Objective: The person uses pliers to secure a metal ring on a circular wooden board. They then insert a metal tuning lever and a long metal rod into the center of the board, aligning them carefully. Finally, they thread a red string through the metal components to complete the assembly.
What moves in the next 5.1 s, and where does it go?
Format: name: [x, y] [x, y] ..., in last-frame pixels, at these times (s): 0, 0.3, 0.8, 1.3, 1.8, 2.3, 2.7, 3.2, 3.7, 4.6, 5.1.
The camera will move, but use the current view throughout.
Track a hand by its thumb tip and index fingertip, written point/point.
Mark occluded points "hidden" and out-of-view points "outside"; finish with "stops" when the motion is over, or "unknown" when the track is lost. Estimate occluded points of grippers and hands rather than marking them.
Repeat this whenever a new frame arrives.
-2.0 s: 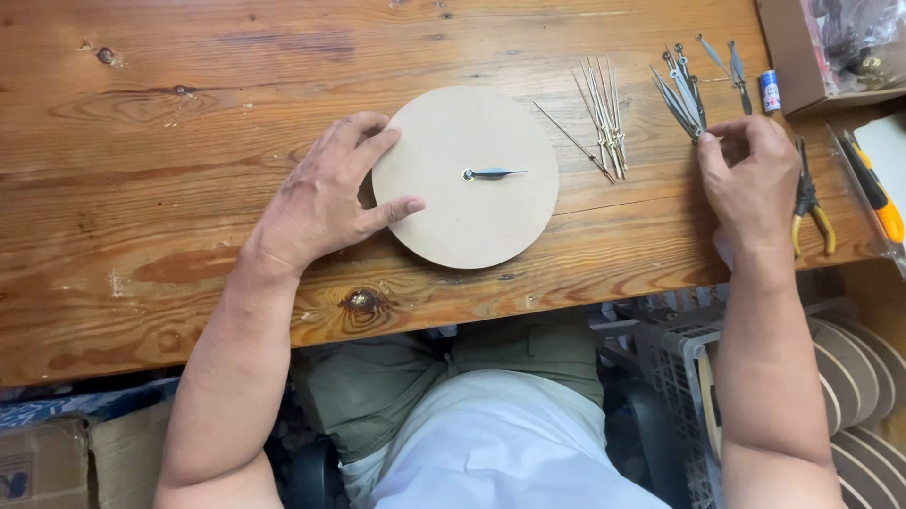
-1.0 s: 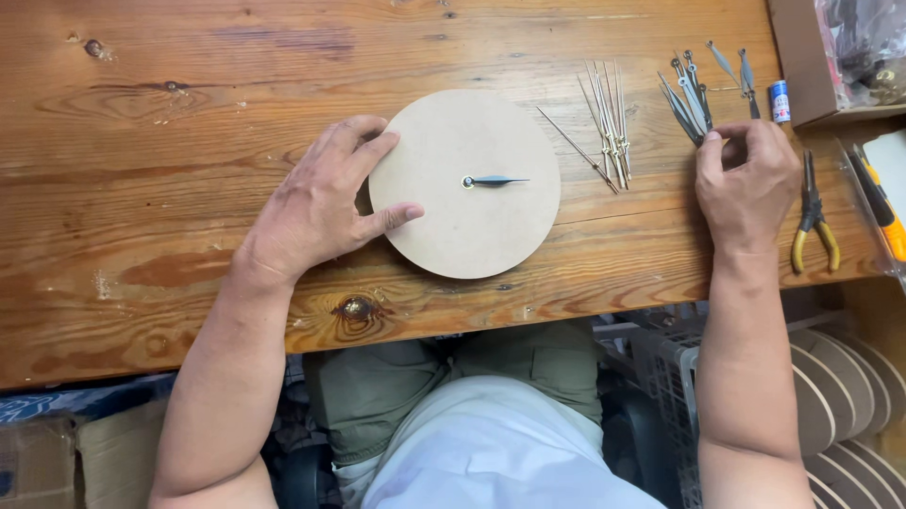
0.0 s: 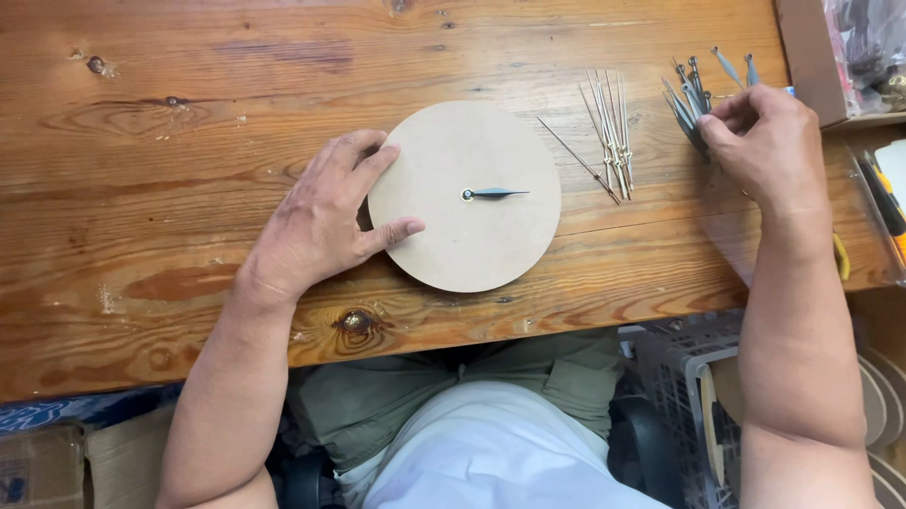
long black clock minute hand: [695, 106] [696, 106] [713, 107] [715, 109] [728, 107] [670, 134] [570, 177] [486, 214] [494, 216] [502, 216] [500, 201]
left hand: [421, 228]/[395, 152] [420, 228]/[394, 151] [422, 228]/[394, 152] [420, 229]/[394, 152] [422, 228]/[395, 153] [420, 214]/[391, 147] [423, 193]/[409, 166] [454, 219]/[448, 214] [445, 217]/[446, 225] [464, 228]/[457, 218] [469, 212]/[460, 197]
right hand: [710, 121]/[717, 124] [711, 119]/[720, 125] [730, 117]/[736, 124] [732, 119]/[728, 116] [745, 113]/[741, 116] [682, 136]/[684, 129] [586, 184]/[589, 169] [510, 208]/[504, 210] [529, 218]/[534, 209] [536, 212]/[543, 209] [482, 213]/[476, 198]

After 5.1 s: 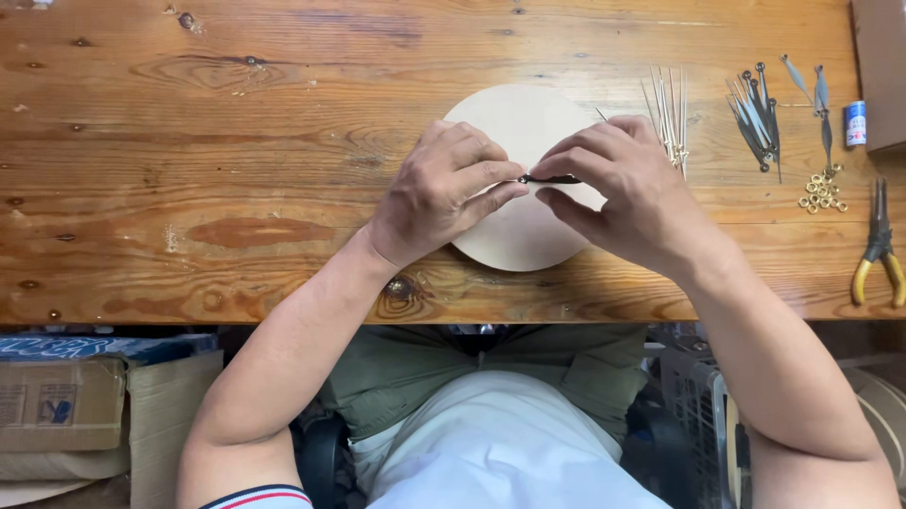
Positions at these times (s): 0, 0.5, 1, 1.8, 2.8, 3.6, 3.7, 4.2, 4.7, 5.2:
left hand: [529, 188]/[522, 172] [508, 174]/[507, 166] [512, 178]/[506, 175] [518, 176]/[515, 171] [507, 162]/[496, 173] [490, 164]/[498, 181] [492, 166]/[498, 181] [496, 168]/[501, 184] [495, 170]/[502, 181] [501, 168]/[501, 190]
right hand: [538, 192]/[535, 176] [544, 175]/[545, 169] [545, 175]/[539, 166] [540, 179]/[534, 173] [539, 168]/[543, 174] stops

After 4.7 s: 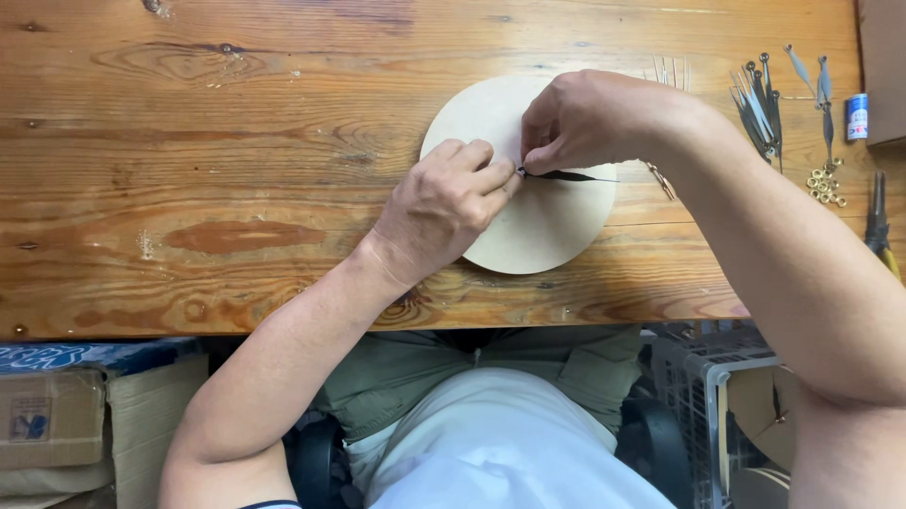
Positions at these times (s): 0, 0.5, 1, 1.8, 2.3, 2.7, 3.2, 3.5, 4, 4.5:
left hand: [494, 170]/[501, 182] [500, 169]/[499, 191] [499, 171]/[496, 195] [493, 171]/[493, 201] [497, 170]/[497, 197] [500, 173]/[497, 195] [497, 172]/[494, 201] [499, 171]/[496, 195] [525, 229]/[512, 166] [488, 279]/[464, 134]
right hand: [538, 160]/[537, 168] [538, 162]/[536, 172] [539, 161]/[534, 169] [540, 159]/[534, 172] [538, 163]/[535, 171] [538, 163]/[538, 173] [539, 162]/[533, 171] [541, 161]/[533, 169] [575, 125]/[575, 129] [639, 170]/[620, 150]

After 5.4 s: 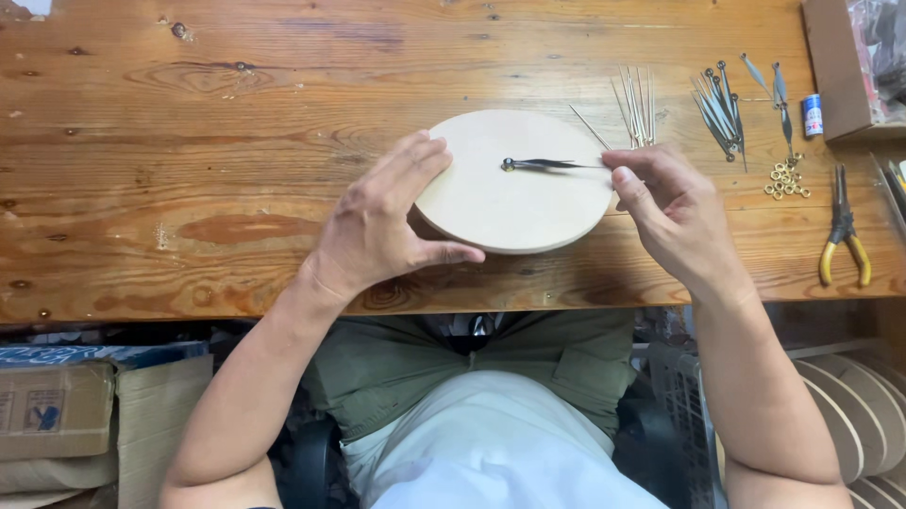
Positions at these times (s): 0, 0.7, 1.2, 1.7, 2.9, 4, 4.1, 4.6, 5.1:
long black clock minute hand: [552, 164] [548, 195] [548, 193] [549, 193] [548, 178] stops
left hand: [483, 269]/[446, 158] [499, 222]/[486, 156] [529, 202]/[519, 181] [531, 199]/[524, 184] [532, 202]/[524, 178] [534, 194]/[564, 124] [534, 195]/[565, 120] [537, 197]/[557, 165] [546, 202]/[575, 115]
right hand: [617, 172]/[603, 159] [580, 221]/[589, 173] [571, 225]/[568, 162] [576, 206]/[574, 169] [591, 186]/[594, 149] [581, 206]/[568, 178] stops

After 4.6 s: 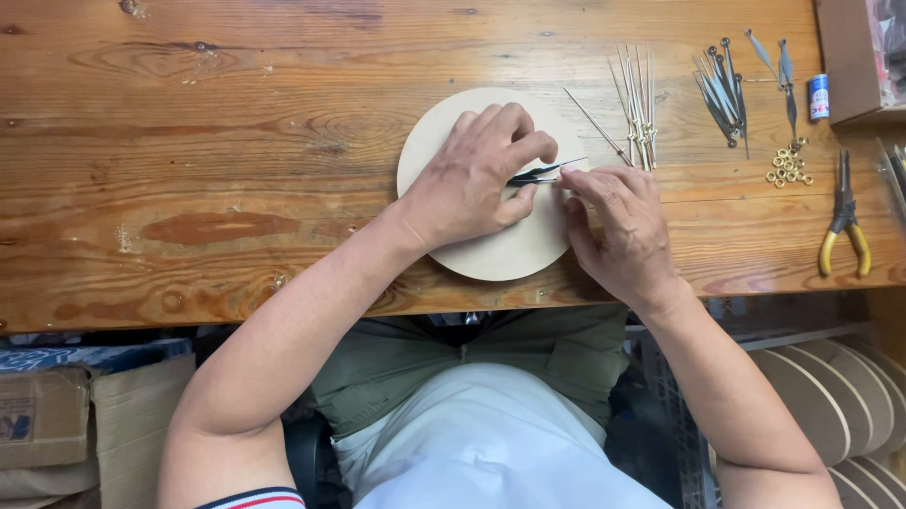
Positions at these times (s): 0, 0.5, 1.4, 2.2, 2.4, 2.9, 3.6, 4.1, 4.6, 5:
long black clock minute hand: [541, 170] [543, 170] [541, 157] [556, 151] [556, 151] [556, 151] [556, 151] [537, 161] stops
left hand: [530, 190]/[551, 156] [539, 194]/[570, 100] [531, 172]/[559, 136] [540, 184]/[531, 174] [542, 184]/[529, 175] [544, 179]/[528, 178] [549, 183]/[533, 175] [437, 279]/[425, 139] [428, 253]/[381, 127] [420, 250]/[378, 131]
right hand: [577, 200]/[562, 171] [574, 197]/[564, 173] [575, 198]/[563, 172] [573, 198]/[562, 171] [575, 200]/[563, 172] [573, 200]/[559, 175] [574, 201]/[559, 174] [594, 202]/[602, 162] [632, 204]/[621, 176] [632, 212]/[619, 187]

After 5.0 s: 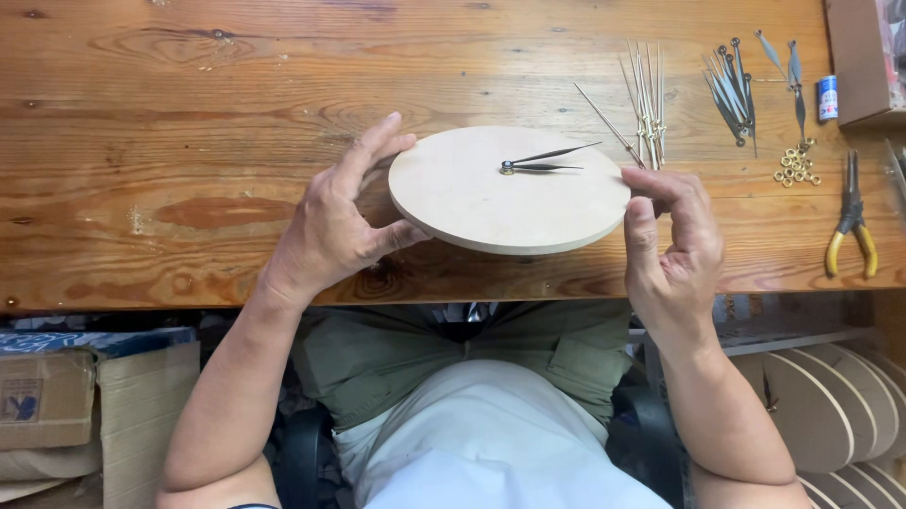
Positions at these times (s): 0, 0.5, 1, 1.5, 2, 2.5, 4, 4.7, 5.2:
round wooden clock board: [510, 188] [494, 190] [489, 188] [489, 189] [489, 189] [488, 189] [491, 188] [502, 201] [501, 199]
long black clock minute hand: [552, 154] [537, 159] [532, 171] [531, 168] [532, 175] [536, 172] [532, 173] [547, 168] [546, 166]
left hand: [430, 235]/[392, 117] [427, 254]/[411, 152] [440, 300]/[427, 161] [474, 299]/[491, 172] [525, 197]/[521, 166] [531, 178]/[525, 178] [431, 266]/[407, 157] [426, 255]/[401, 157] [423, 255]/[401, 158]
right hand: [642, 201]/[628, 177] [604, 217]/[602, 190] [575, 222]/[581, 193] [566, 202]/[561, 145] [567, 206]/[557, 155] [565, 205]/[551, 165] [588, 204]/[606, 153] [648, 210]/[624, 168] [628, 174]/[614, 128]

